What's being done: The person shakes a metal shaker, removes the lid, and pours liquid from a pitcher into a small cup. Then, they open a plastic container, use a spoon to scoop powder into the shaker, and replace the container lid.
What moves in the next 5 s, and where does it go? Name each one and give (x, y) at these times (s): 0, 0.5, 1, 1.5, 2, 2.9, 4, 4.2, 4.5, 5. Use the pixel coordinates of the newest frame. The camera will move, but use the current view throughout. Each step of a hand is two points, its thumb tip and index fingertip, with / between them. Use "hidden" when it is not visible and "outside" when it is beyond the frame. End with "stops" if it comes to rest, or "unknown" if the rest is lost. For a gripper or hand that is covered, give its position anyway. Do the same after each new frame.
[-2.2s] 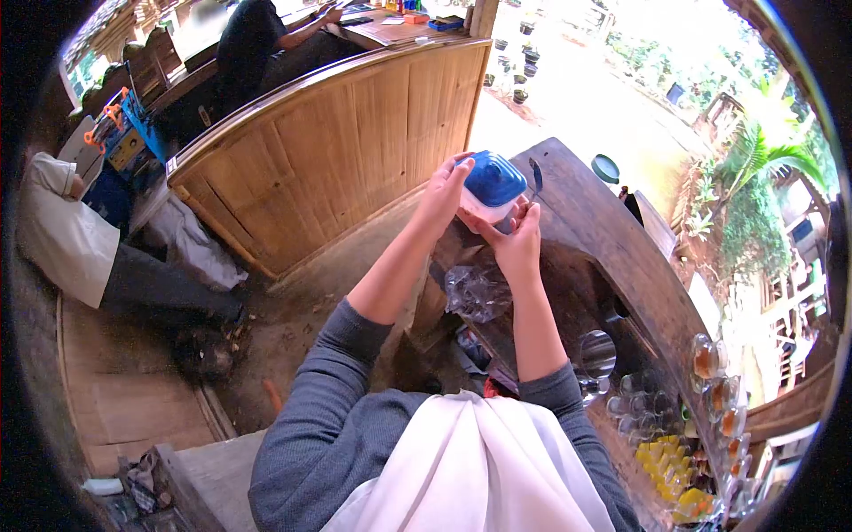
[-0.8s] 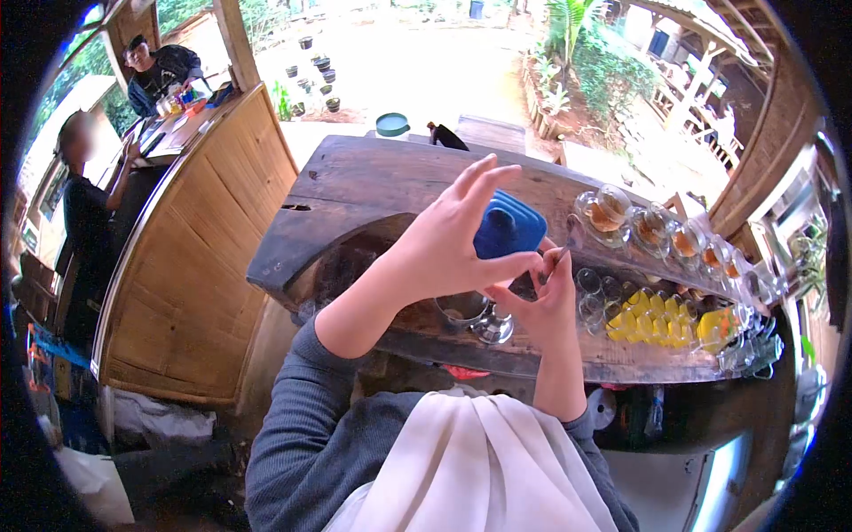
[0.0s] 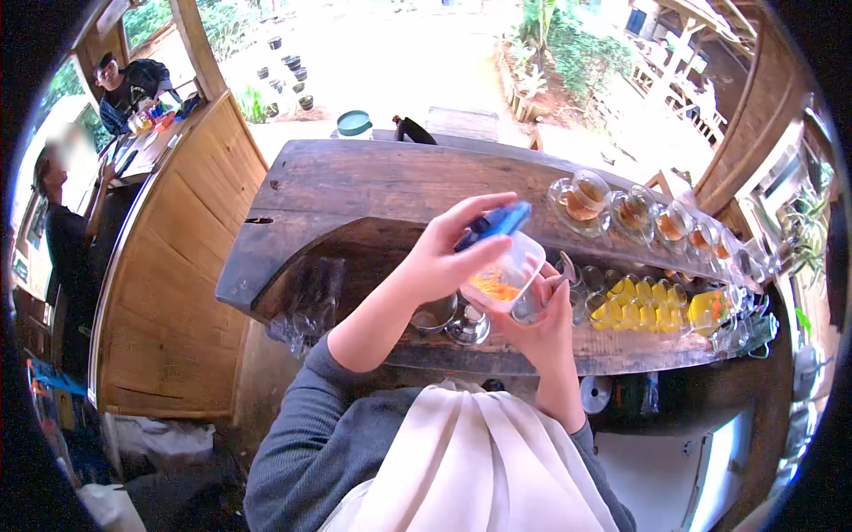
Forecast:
translucent plastic container of orange powder: (503, 273) (532, 258) (486, 265) (475, 284) (478, 292) (458, 290) (449, 300) (452, 307) stops
blue square lid: (494, 226) (422, 246) (441, 304) (431, 311) (440, 261) (421, 258) (412, 265) stops
long metal spoon: (562, 279) (592, 279) (559, 291) (540, 308) (546, 315) (572, 288) (565, 323) (528, 327) (499, 317) (490, 315)
left hand: (502, 240)/(511, 200) (385, 224)/(429, 198) (424, 262)/(472, 250) (420, 270)/(464, 259) (418, 271)/(467, 261) (403, 271)/(449, 255) (396, 275)/(439, 243) (396, 279)/(440, 241) stops
right hand: (488, 308)/(535, 281) (521, 302)/(573, 281) (475, 318)/(531, 293) (463, 334)/(514, 304) (463, 338)/(516, 301) (551, 293)/(543, 269) (608, 335)/(612, 327) (577, 330)/(574, 317) (524, 318)/(529, 307) (508, 310)/(512, 299)

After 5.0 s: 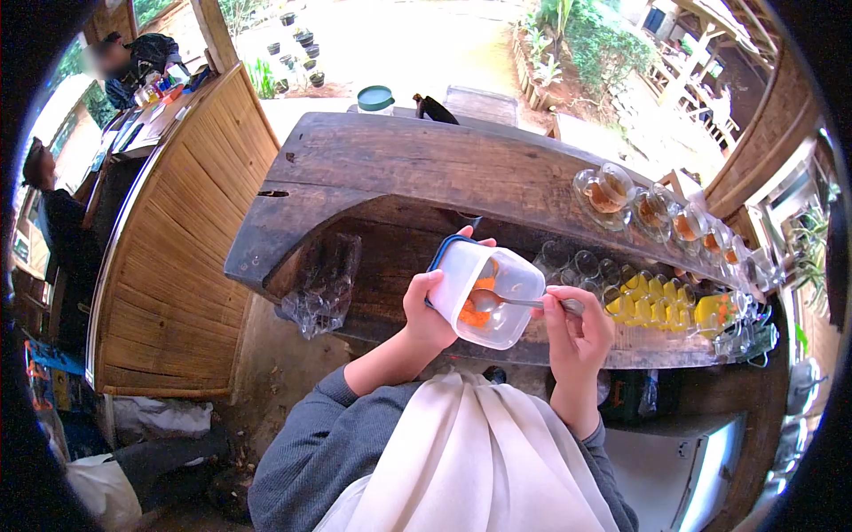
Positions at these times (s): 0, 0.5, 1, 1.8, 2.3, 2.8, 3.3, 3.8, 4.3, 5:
translucent plastic container of orange powder: (487, 294) (486, 294) (483, 289) (466, 282) (385, 262) (367, 273) (363, 284) (369, 289) (388, 292) (441, 301)
blue square lid: (445, 250) (443, 250) (438, 248) (421, 244) hidden hidden hidden hidden hidden (401, 262)
long metal spoon: (527, 303) (528, 309) (531, 310) (534, 302) (515, 279) (507, 266) (496, 274) (484, 283) (502, 281) (532, 258)
left hand: (434, 265)/(473, 224) (432, 265)/(473, 227) (429, 261)/(468, 224) (410, 256)/(449, 220) (333, 259)/(363, 233) (322, 272)/(347, 249) (321, 284)/(345, 262) (324, 286)/(352, 265) (331, 280)/(371, 249) (386, 275)/(427, 240)
right hand: (545, 298)/(551, 288) (541, 311)/(548, 300) (563, 307)/(566, 298) (576, 297)/(569, 290) (555, 273)/(551, 268) (540, 263)/(540, 260) (518, 285)/(520, 279) (509, 296)/(509, 287) (532, 283)/(530, 270) (456, 373)/(495, 270)

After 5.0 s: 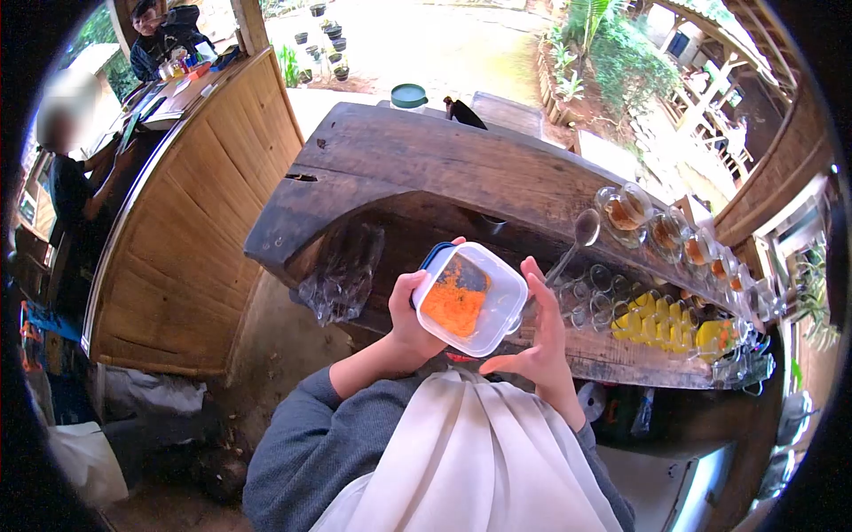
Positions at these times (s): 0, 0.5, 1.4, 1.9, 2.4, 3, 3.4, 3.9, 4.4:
translucent plastic container of orange powder: (470, 298) (498, 311) (525, 366) (535, 382) (535, 383) (490, 365) (457, 351) (314, 225) (267, 225)
blue square lid: (434, 255) (455, 268) (535, 342) (551, 359) (546, 359) (491, 331) (449, 308) (308, 186) (256, 201)
long metal spoon: (563, 262) (575, 259) (586, 266) (601, 275) (604, 277) (535, 251) (480, 226) (345, 145) (281, 168)
left hand: (420, 267)/(460, 237) (449, 276)/(488, 247) (512, 384)/(577, 353) (526, 398)/(591, 374) (524, 381)/(590, 367) (479, 365)/(540, 331) (437, 352)/(489, 306) (293, 231)/(263, 176) (230, 220)/(231, 200)
right hand: (480, 369)/(528, 271) (487, 354)/(537, 282) (526, 378)/(565, 299) (537, 396)/(586, 310) (545, 390)/(586, 312) (505, 373)/(531, 284) (466, 353)/(479, 257) (319, 245)/(338, 162) (256, 242)/(282, 181)

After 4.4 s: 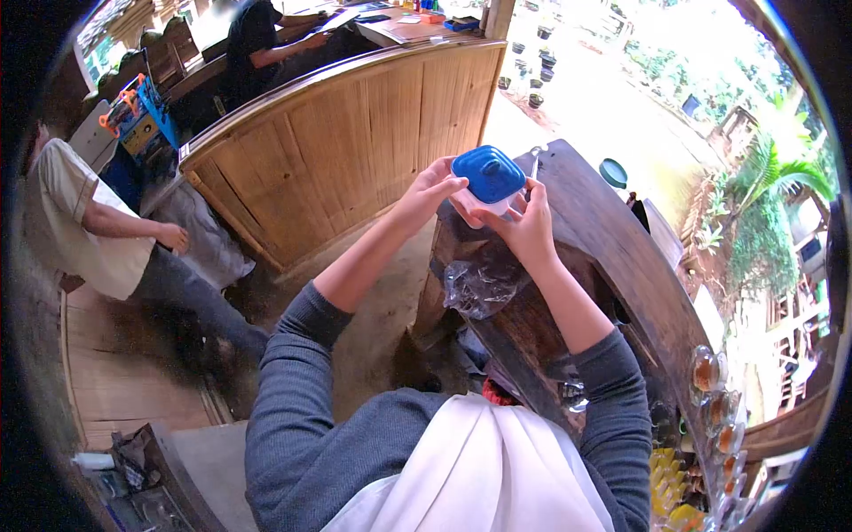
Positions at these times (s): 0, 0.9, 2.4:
long metal spoon: (534, 169) (565, 286) hidden
left hand: (463, 172)/(468, 156) (500, 301)/(519, 298) (478, 289)/(478, 280)
right hand: (478, 208)/(519, 176) (558, 327)/(562, 297) (494, 278)/(484, 292)

